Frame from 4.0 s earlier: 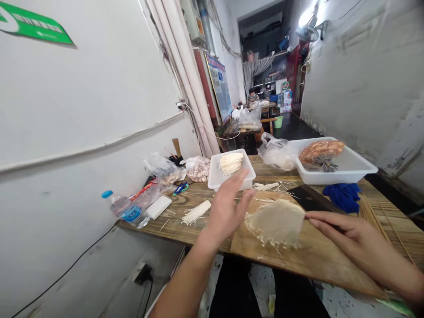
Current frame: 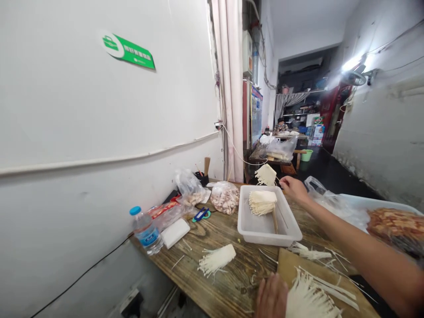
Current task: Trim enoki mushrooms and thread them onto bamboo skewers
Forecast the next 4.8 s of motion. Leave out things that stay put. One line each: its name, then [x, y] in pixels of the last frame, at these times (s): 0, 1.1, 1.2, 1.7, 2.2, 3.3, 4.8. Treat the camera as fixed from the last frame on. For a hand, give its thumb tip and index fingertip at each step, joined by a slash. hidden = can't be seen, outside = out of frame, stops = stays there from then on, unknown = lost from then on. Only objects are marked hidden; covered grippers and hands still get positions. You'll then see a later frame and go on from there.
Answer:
fanned enoki mushrooms on a bamboo skewer: [266, 175] hidden hidden outside outside [339, 214] [314, 299]
left hand: [292, 315]/[285, 285] outside/[415, 278] outside/[415, 283] outside/[384, 264] [384, 280]/[369, 267] unknown

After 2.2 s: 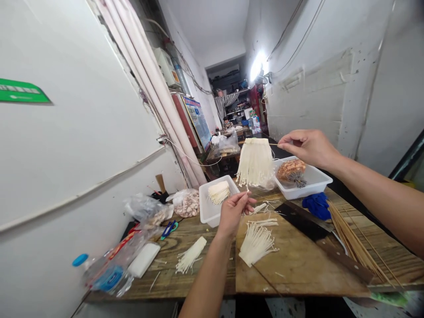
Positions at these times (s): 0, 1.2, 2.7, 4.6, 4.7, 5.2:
fanned enoki mushrooms on a bamboo skewer: [256, 163] [248, 175] [240, 228] [218, 190] stops
right hand: [281, 145]/[280, 148] [262, 165]/[262, 167] [269, 216]/[261, 216] [223, 191]/[224, 186] [234, 195]/[236, 192] [266, 280]/[266, 286]

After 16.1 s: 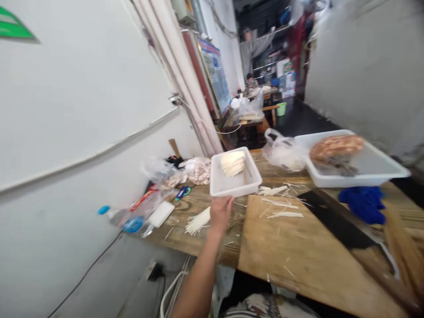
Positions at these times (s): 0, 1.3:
small loose enoki mushroom bunch: [199, 221] [190, 225]
left hand: [231, 199]/[233, 197] [212, 207]/[209, 203]

